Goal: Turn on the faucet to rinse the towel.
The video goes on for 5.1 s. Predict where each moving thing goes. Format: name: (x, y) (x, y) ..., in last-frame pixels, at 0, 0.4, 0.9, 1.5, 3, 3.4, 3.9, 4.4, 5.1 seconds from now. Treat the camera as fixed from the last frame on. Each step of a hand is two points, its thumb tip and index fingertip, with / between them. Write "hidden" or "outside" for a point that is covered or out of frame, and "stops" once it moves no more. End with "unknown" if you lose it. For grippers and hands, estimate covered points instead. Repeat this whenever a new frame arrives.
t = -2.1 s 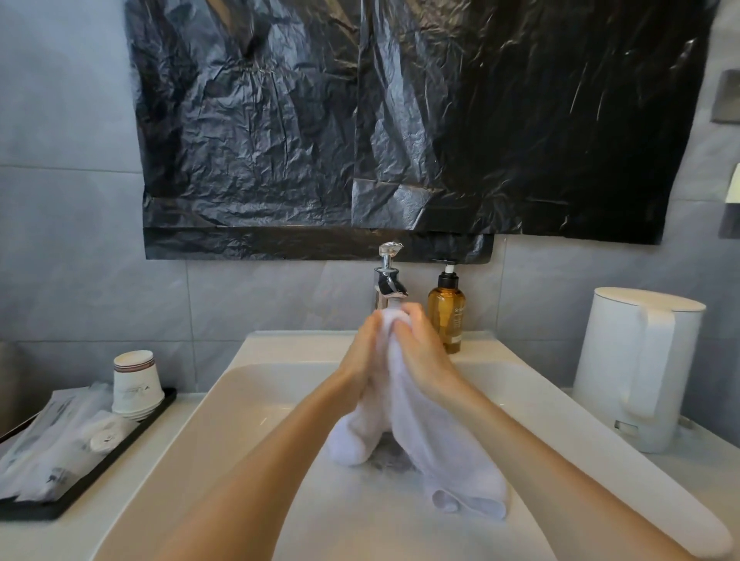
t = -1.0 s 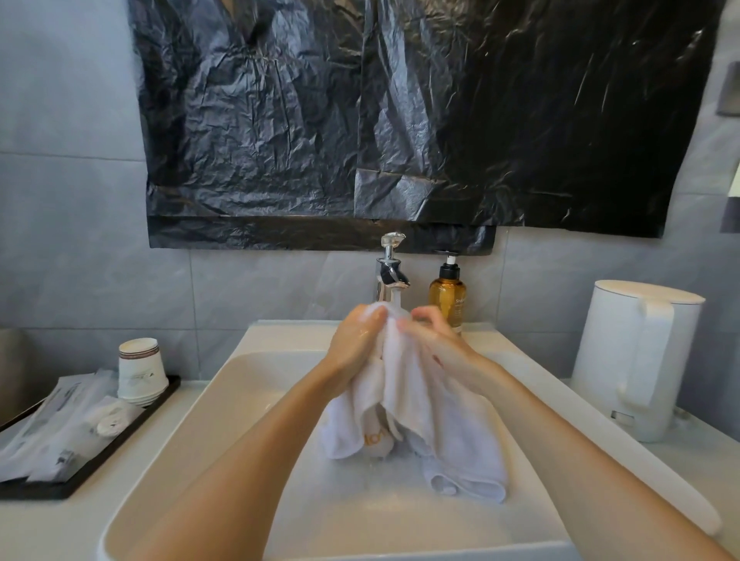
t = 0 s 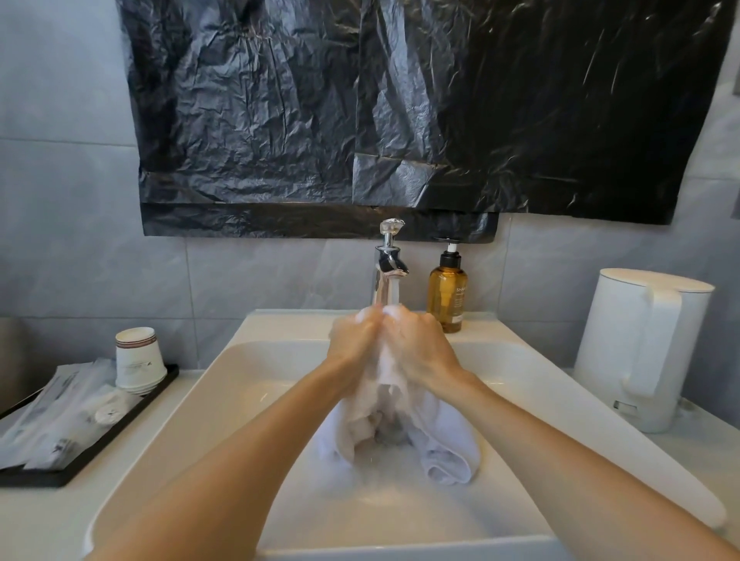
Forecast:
white towel with orange lettering: (395, 396) (394, 389) (396, 363) (377, 392) (375, 405) (402, 384) (389, 384) (419, 372) (392, 371)
left hand: (376, 300)/(389, 317) (348, 283)/(358, 303) (367, 283)/(393, 301) (376, 306)/(381, 328) (369, 304)/(377, 327) (409, 416)/(392, 348) (395, 309)/(396, 327) (363, 362)/(363, 365) (343, 309)/(334, 303)
right hand: (385, 309)/(379, 311) (370, 340)/(376, 342) (386, 309)/(390, 299) (386, 313)/(391, 334) (385, 305)/(385, 333) (474, 267)/(463, 294) (400, 363)/(393, 344) (473, 283)/(459, 279) (421, 302)/(422, 311)

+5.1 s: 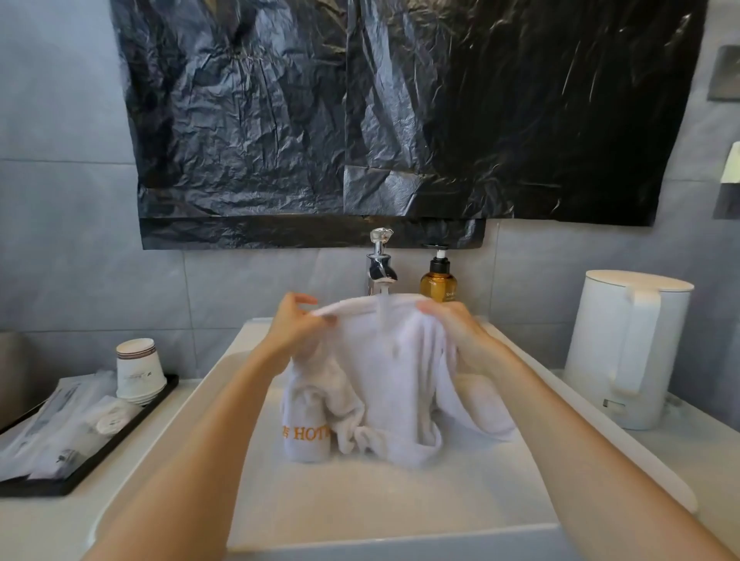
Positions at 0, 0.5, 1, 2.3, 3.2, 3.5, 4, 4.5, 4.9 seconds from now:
white towel with orange lettering: (384, 376) (387, 383) (379, 397) (412, 372) (391, 392) (395, 415) (401, 379) (398, 377) (408, 375)
left hand: (335, 317)/(326, 311) (333, 312)/(341, 321) (357, 294)/(374, 284) (374, 319)/(372, 338) (347, 296)/(359, 314) (383, 310)/(388, 327) (349, 283)/(343, 306) (371, 298)/(368, 305) (369, 306)/(380, 316)
right hand: (411, 307)/(412, 317) (437, 325)/(404, 309) (374, 358)/(371, 344) (440, 279)/(431, 288) (409, 301)/(398, 324) (395, 296)/(384, 313) (394, 290)/(406, 297) (394, 309)/(388, 320) (407, 300)/(410, 309)

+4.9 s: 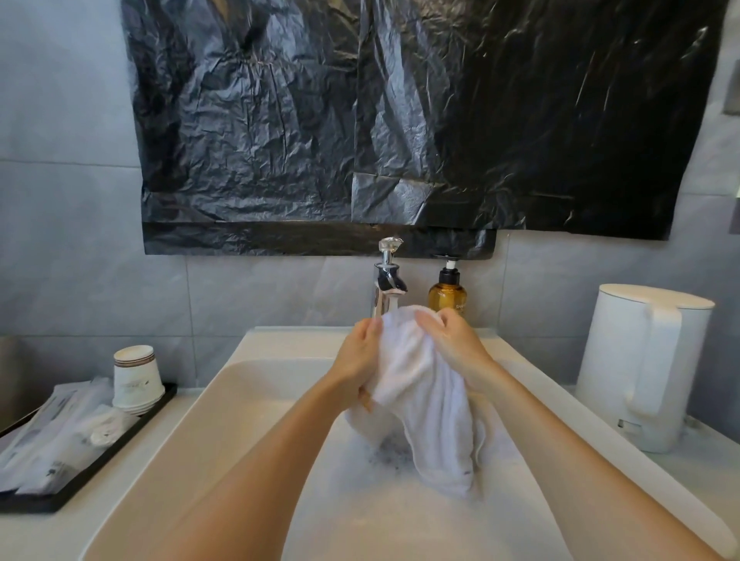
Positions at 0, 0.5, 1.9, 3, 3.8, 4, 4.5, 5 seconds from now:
white towel with orange lettering: (416, 391) (409, 427) (400, 412) (399, 388) (402, 410) (377, 408) (392, 390) (390, 422)
left hand: (377, 317)/(388, 328) (381, 310)/(398, 330) (386, 308)/(402, 322) (377, 291)/(395, 301) (374, 304)/(381, 322) (331, 302)/(341, 311) (377, 314)/(396, 322) (391, 315)/(397, 354)
right hand: (416, 312)/(419, 321) (394, 315)/(395, 342) (400, 306)/(401, 308) (406, 284)/(393, 301) (393, 313)/(395, 325) (371, 407)/(373, 377) (405, 309)/(404, 291) (402, 317)/(396, 333)

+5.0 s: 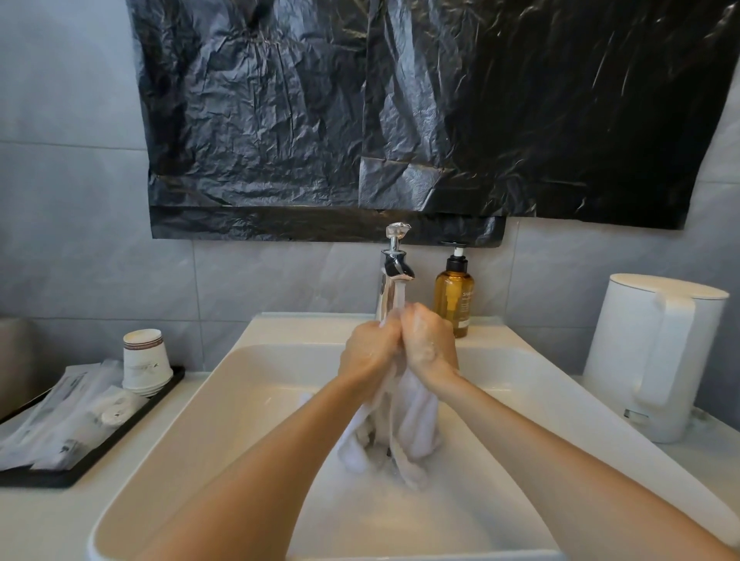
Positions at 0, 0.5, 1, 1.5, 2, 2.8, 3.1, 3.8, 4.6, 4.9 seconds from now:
white towel with orange lettering: (395, 407) (406, 387) (374, 331) (381, 392) (374, 385) (375, 397) (369, 406) (401, 363) (395, 367) (390, 370)
left hand: (398, 301)/(403, 340) (367, 295)/(371, 320) (326, 289)/(334, 312) (393, 308)/(405, 321) (355, 298)/(374, 315) (385, 304)/(389, 318) (384, 316)/(379, 333) (419, 381)/(394, 339) (403, 338)/(397, 312) (418, 332)/(400, 305)
right hand: (408, 304)/(403, 320) (387, 310)/(395, 319) (393, 290)/(407, 287) (403, 301)/(397, 313) (386, 299)/(394, 307) (402, 299)/(410, 302) (416, 314)/(407, 321) (491, 277)/(495, 287) (412, 342)/(412, 318) (410, 317)/(414, 319)

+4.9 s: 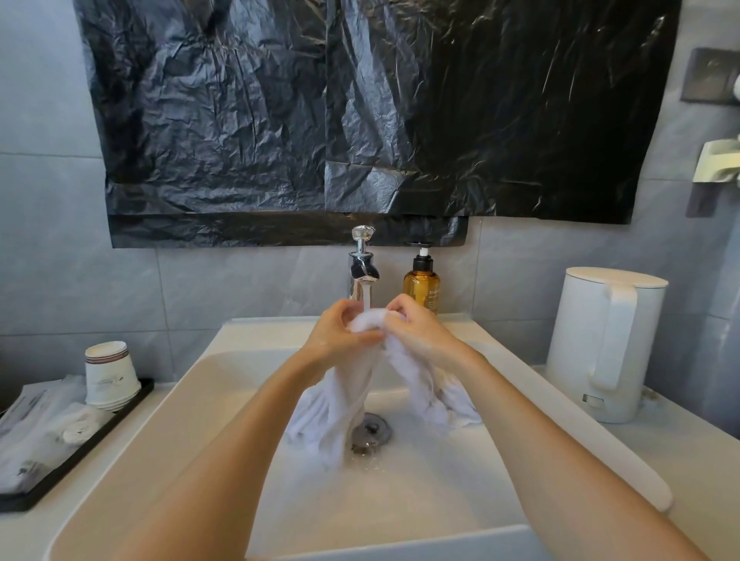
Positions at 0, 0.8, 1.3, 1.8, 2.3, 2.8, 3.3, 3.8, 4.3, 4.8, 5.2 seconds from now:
white towel with orange lettering: (358, 370) (375, 376) (386, 368) (372, 365) (369, 402) (370, 399) (373, 396) (385, 378) (387, 396) (383, 376) (380, 368)
left hand: (384, 332)/(367, 306) (333, 343)/(330, 320) (362, 347)/(348, 365) (297, 282)/(301, 302) (362, 311)/(368, 324) (354, 297)/(364, 321) (365, 296)/(382, 312) (375, 327)/(368, 305) (360, 341)/(353, 341) (374, 336)/(354, 342) (348, 310)/(366, 309)
right hand: (376, 317)/(381, 319) (391, 328)/(401, 324) (408, 276)/(409, 279) (387, 298)/(393, 308) (366, 296)/(368, 318) (370, 300)/(363, 317) (385, 294)/(372, 307) (436, 287)/(440, 310) (415, 314)/(418, 315) (392, 283)/(383, 290) (398, 282)/(393, 295)

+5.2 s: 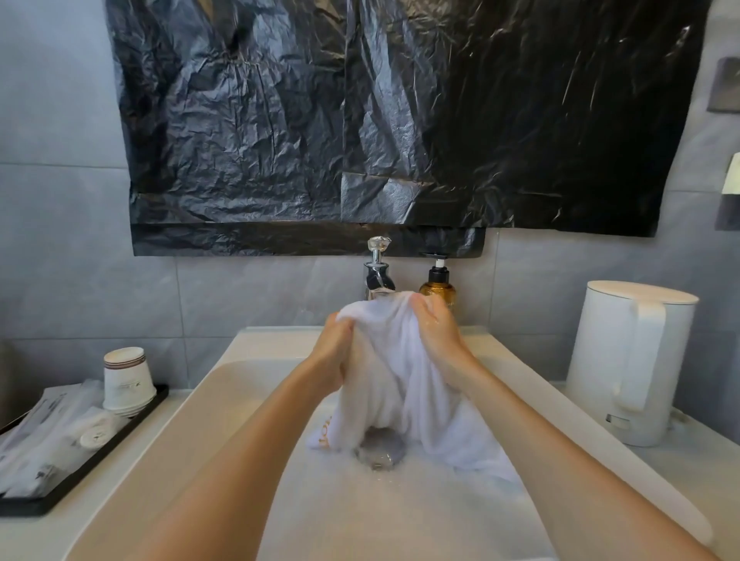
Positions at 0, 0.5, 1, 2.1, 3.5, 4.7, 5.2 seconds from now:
white towel with orange lettering: (395, 382) (389, 412) (423, 379) (391, 402) (401, 377) (380, 427) (363, 399)
left hand: (364, 321)/(381, 320) (369, 317)/(383, 340) (404, 369)/(383, 381) (370, 322)/(389, 320) (341, 344)/(320, 341) (362, 307)/(380, 330) (331, 292)/(348, 301)
right hand: (414, 293)/(409, 307) (386, 308)/(385, 317) (480, 262)/(464, 291) (385, 310)/(380, 331) (426, 300)/(415, 307) (378, 323)/(378, 338) (353, 384)/(358, 348)

